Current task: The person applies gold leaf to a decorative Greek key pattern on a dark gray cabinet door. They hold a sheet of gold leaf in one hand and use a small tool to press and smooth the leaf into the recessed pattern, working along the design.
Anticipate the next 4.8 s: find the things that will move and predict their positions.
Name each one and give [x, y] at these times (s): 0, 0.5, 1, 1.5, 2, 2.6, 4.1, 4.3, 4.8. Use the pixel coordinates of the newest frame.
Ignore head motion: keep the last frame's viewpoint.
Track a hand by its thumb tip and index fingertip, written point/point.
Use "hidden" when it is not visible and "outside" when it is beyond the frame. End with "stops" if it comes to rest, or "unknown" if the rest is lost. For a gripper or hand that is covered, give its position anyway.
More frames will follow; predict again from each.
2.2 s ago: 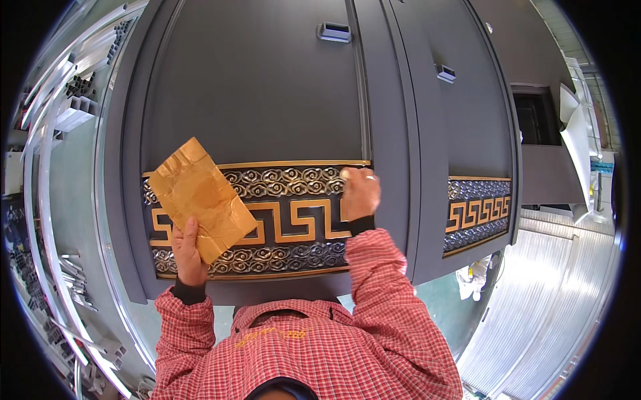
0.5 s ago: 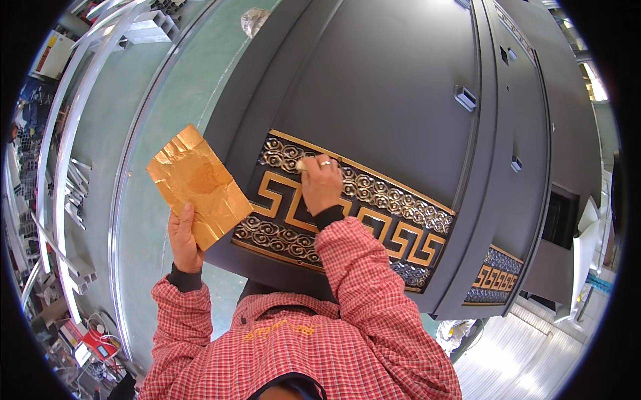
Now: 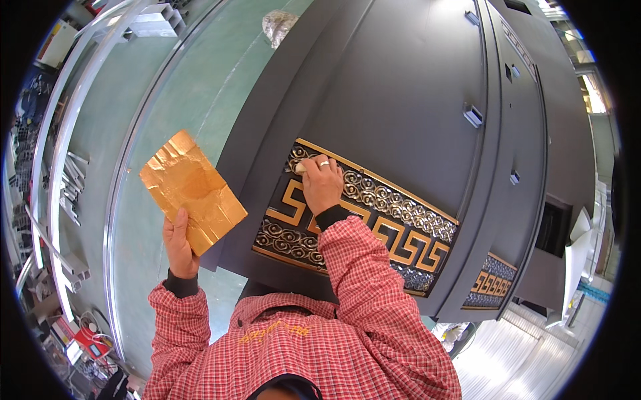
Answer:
gold leaf sheet: [192, 191] [212, 200] [317, 255] [341, 268] [297, 251] [289, 255] [301, 250] [299, 252] [289, 253]
small gilding brush: [301, 167] [395, 212] [392, 273] [379, 291] [407, 271] [401, 264] [381, 258] [394, 268] [391, 272]
left hand: [179, 211]/[183, 197] [198, 219]/[206, 204] [301, 268]/[307, 254] [322, 278]/[329, 264] [280, 266]/[286, 249] [271, 274]/[275, 254] [282, 268]/[288, 249] [278, 270]/[285, 252] [271, 273]/[275, 253]
right hand: [307, 169]/[304, 164] [396, 218]/[400, 209] [387, 279]/[396, 267] [382, 295]/[386, 289] [406, 273]/[409, 267] [398, 265]/[401, 260] [380, 261]/[383, 255] [397, 270]/[394, 267] [395, 272]/[389, 270]

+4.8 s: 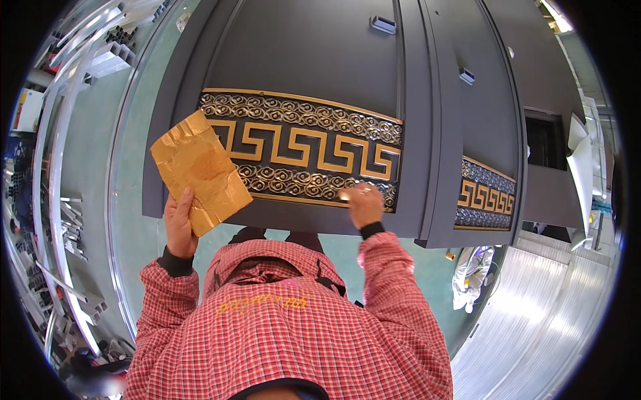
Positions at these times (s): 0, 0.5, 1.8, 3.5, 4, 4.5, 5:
gold leaf sheet: [201, 172] [195, 175] [317, 190] [247, 285] [257, 278] [261, 277] [264, 267]
small gilding brush: [346, 195] [318, 190] [354, 188] [338, 189] [356, 191] [368, 185] [378, 185]
left hand: [185, 190]/[191, 175] [179, 193]/[185, 176] [303, 203]/[307, 189] [252, 306]/[243, 292] [261, 300]/[253, 285] [265, 300]/[256, 286] [266, 289]/[257, 274]
right hand: [351, 195]/[343, 194] [323, 191]/[319, 189] [360, 190]/[357, 181] [343, 189]/[337, 187] [364, 190]/[357, 187] [372, 186]/[370, 182] [380, 186]/[378, 182]

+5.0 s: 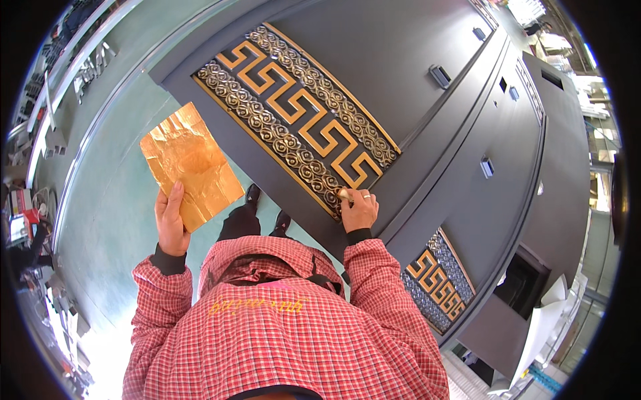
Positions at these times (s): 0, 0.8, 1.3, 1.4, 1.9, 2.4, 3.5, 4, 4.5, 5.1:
gold leaf sheet: [191, 166] [252, 83] [284, 89] [291, 96] [307, 117] [297, 97] [297, 83] [292, 76] [282, 63] [255, 41]
small gilding brush: [345, 195] [330, 197] [340, 201] [323, 185] [319, 139] [342, 212] [317, 189] [333, 203] [294, 158] [307, 170]
left hand: [176, 184]/[182, 170] [228, 81]/[241, 80] [263, 85]/[275, 86] [269, 91]/[281, 93] [289, 108]/[301, 110] [281, 86]/[290, 90] [282, 73]/[291, 77] [275, 67]/[285, 70] [263, 55]/[274, 60] [236, 36]/[247, 39]
right hand: [345, 197]/[347, 191] [328, 200]/[333, 195] [334, 201]/[340, 197] [320, 188]/[326, 182] [315, 152]/[330, 139] [338, 215]/[347, 214] [315, 198]/[320, 183] [330, 208]/[334, 198] [301, 167]/[302, 161] [310, 176]/[310, 167]

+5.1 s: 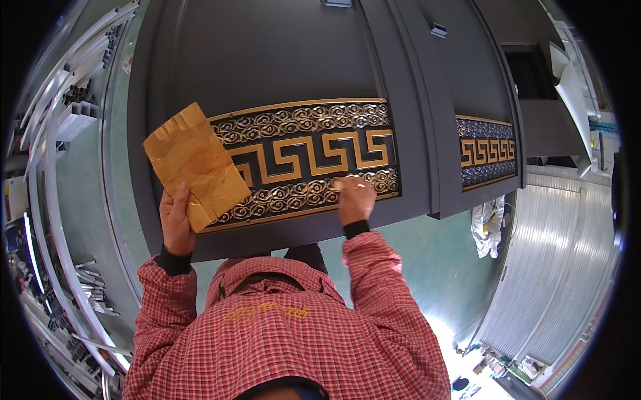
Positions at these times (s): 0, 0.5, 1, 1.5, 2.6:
gold leaf sheet: [196, 166] [181, 179] [180, 187] [148, 193] [129, 201]
small gilding brush: [339, 185] [332, 185] [277, 190] [241, 201] [270, 191]
left hand: [181, 185]/[188, 172] [168, 199]/[174, 185] [167, 205]/[174, 192] [134, 210]/[141, 198] [118, 217]/[125, 205]
right hand: [345, 186]/[338, 181] [332, 193]/[326, 186] [285, 193]/[280, 189] [248, 202]/[242, 197] [273, 193]/[270, 190]

